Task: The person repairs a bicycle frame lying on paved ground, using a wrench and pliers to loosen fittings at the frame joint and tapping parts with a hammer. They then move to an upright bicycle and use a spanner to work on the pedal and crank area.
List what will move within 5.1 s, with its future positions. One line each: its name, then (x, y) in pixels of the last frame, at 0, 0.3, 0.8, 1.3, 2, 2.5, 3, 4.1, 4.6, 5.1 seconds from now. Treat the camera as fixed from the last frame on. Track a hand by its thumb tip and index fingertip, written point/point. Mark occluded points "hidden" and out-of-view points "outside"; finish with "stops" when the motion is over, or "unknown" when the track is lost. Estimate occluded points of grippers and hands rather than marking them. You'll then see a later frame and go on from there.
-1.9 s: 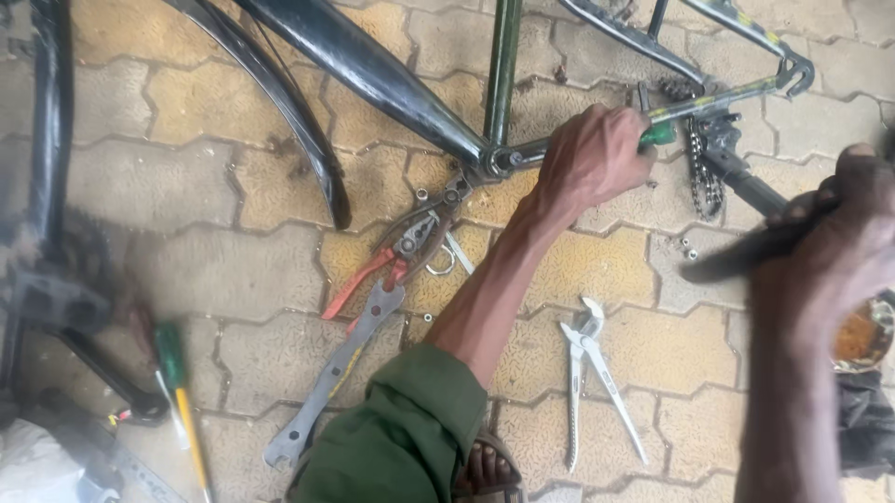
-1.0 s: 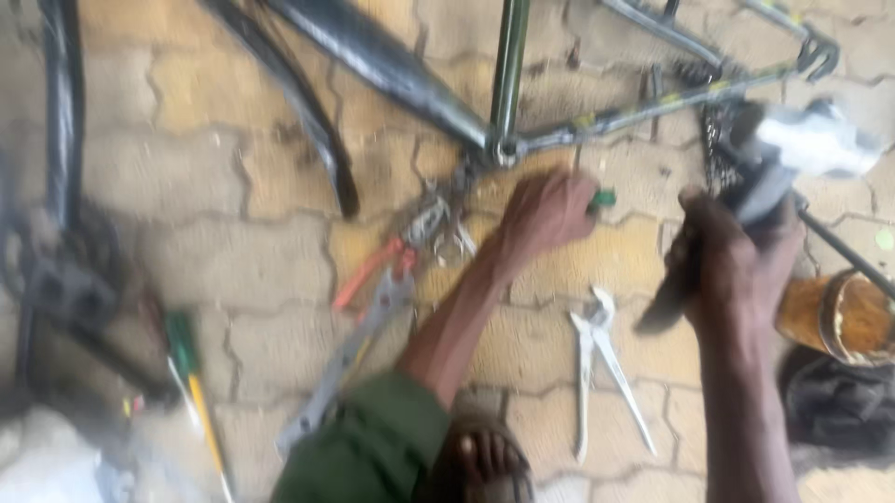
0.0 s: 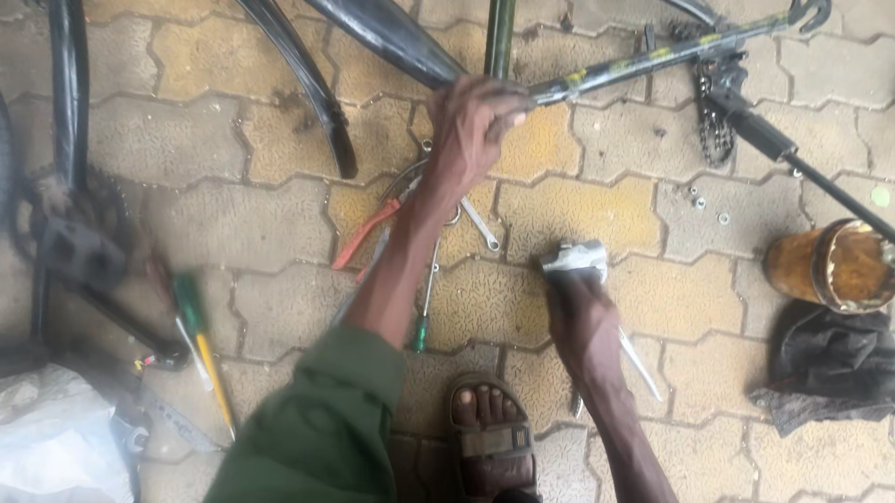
silver lock ring: (446, 211) (446, 211) (477, 252) (502, 107) stops
left hand: (521, 108)/(538, 90) (521, 87)/(505, 69) (445, 64)/(435, 15) (443, 76)/(442, 29) stops
right hand: (553, 282)/(549, 278) (489, 269)/(482, 257) (470, 253)/(468, 251) (497, 123)/(525, 81) (477, 118)/(524, 103) (501, 125)/(507, 94) (491, 127)/(507, 92) (479, 120)/(517, 101) (473, 111)/(520, 107) (500, 124)/(496, 91)

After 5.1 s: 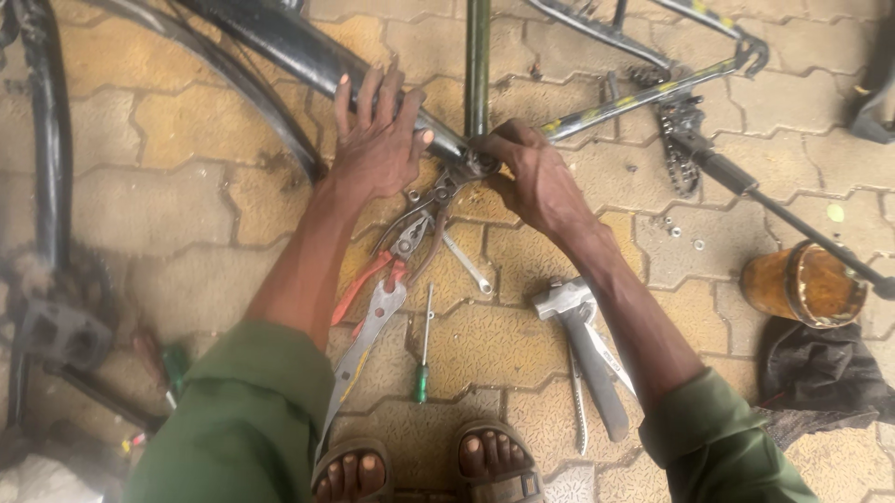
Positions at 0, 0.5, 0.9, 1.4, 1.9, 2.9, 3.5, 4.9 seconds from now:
right hand: (483, 175)/(477, 145) (456, 168)/(499, 155) (456, 171)/(502, 145) (457, 165)/(499, 160) (472, 170)/(496, 153) (465, 160)/(497, 149) (471, 160)/(504, 161) (483, 159)/(503, 151)

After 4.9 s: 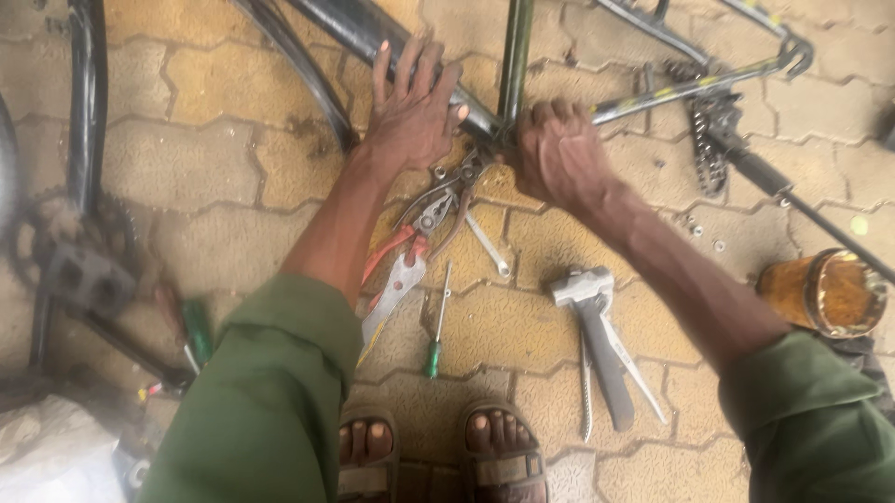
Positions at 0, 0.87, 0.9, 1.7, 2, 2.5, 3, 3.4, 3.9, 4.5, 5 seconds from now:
hammer with dark handle: (596, 338) (596, 338) (596, 338) (596, 338) (596, 338) (596, 338) (596, 338) (591, 340) (544, 329) (544, 329) (575, 340)
silver slip-joint pliers: (607, 342) (607, 342) (607, 342) (607, 342) (607, 342) (607, 342) (607, 342) (607, 342) (607, 342) (604, 342) (709, 361)
left hand: (454, 109)/(452, 68) (459, 108)/(455, 61) (459, 110)/(455, 61) (455, 106)/(454, 64) (455, 108)/(453, 66) (454, 108)/(454, 67) (455, 108)/(448, 62) (457, 110)/(455, 47) (454, 105)/(446, 56) (521, 236)/(500, 246) (586, 326)/(561, 277)
right hand: (513, 141)/(534, 135) (500, 137)/(527, 128) (498, 137)/(527, 131) (505, 156)/(544, 138) (513, 143)/(531, 133) (532, 138)/(520, 129) (549, 219)/(570, 172) (585, 378)/(587, 342) (580, 378)/(618, 347) (588, 368)/(611, 366) (674, 392)/(685, 366)

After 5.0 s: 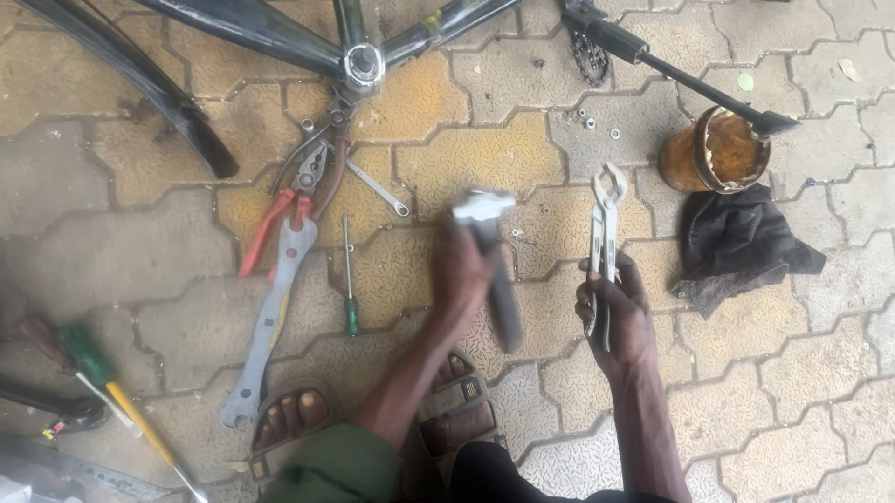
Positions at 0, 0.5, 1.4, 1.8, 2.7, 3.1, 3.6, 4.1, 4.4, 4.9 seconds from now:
hammer with dark handle: (494, 258) (520, 242) stops
silver slip-joint pliers: (604, 240) (516, 184) (454, 156) (402, 108) (343, 119) (339, 120) (375, 113) (374, 114) (375, 117) (361, 126)
dark green bicycle frame: (359, 49) (359, 49) (359, 49) (372, 54) stops
left hand: (499, 242)/(463, 200) (496, 199)/(507, 214) (378, 130)/(375, 128) (281, 60)/(260, 5) (253, 55)/(256, 22) (264, 56)/(260, 18) (250, 50)/(256, 32) (269, 60)/(265, 34) (251, 54)/(243, 43) (274, 71)/(265, 14)
right hand: (590, 282)/(599, 255) (521, 253)/(526, 216) (475, 218)/(456, 202) (450, 159)/(420, 156) (351, 167)/(324, 175) (333, 170)/(306, 160) (402, 168)/(366, 188) (397, 163)/(379, 198) (396, 191)/(383, 195) (355, 187)/(335, 192)

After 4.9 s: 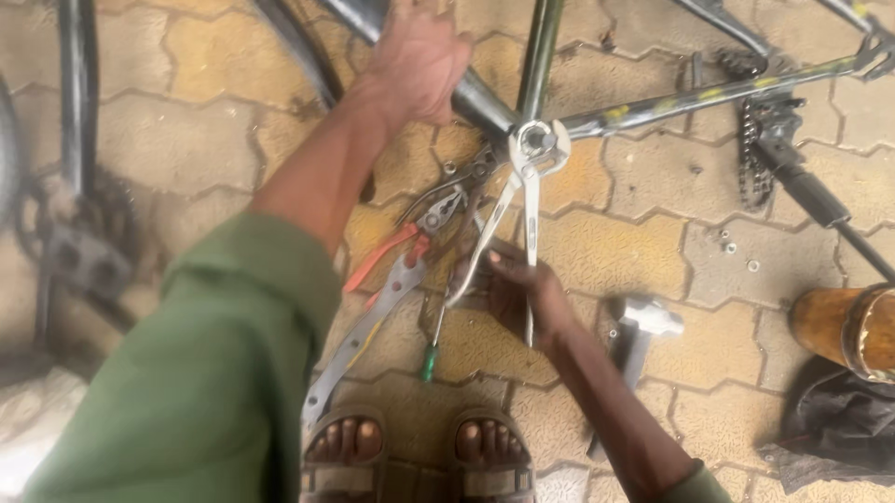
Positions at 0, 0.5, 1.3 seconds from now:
small green-handled screwdriver: (436, 335) (436, 335) (477, 206)
silver slip-joint pliers: (517, 210) (582, 280) (573, 304)
left hand: (434, 106)/(446, 54) (444, 112)/(495, 16) (480, 217)/(492, 218)
right hand: (483, 256)/(457, 248) (571, 318)/(577, 292) (491, 235)/(493, 214)

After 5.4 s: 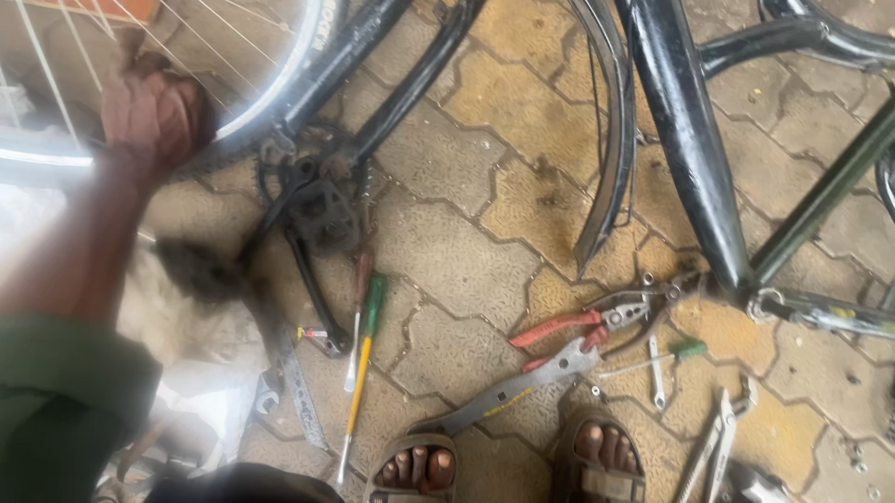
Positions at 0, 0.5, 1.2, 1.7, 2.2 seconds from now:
hammer with dark handle: (755, 486) (755, 486) outside outside outside
steel punch rod: hidden hidden (624, 151) (768, 230) (783, 238)
left hand: (195, 96)/(181, 120) (216, 119)/(191, 114) (632, 131)/(631, 147) (780, 237)/(788, 217) (794, 245)/(803, 234)

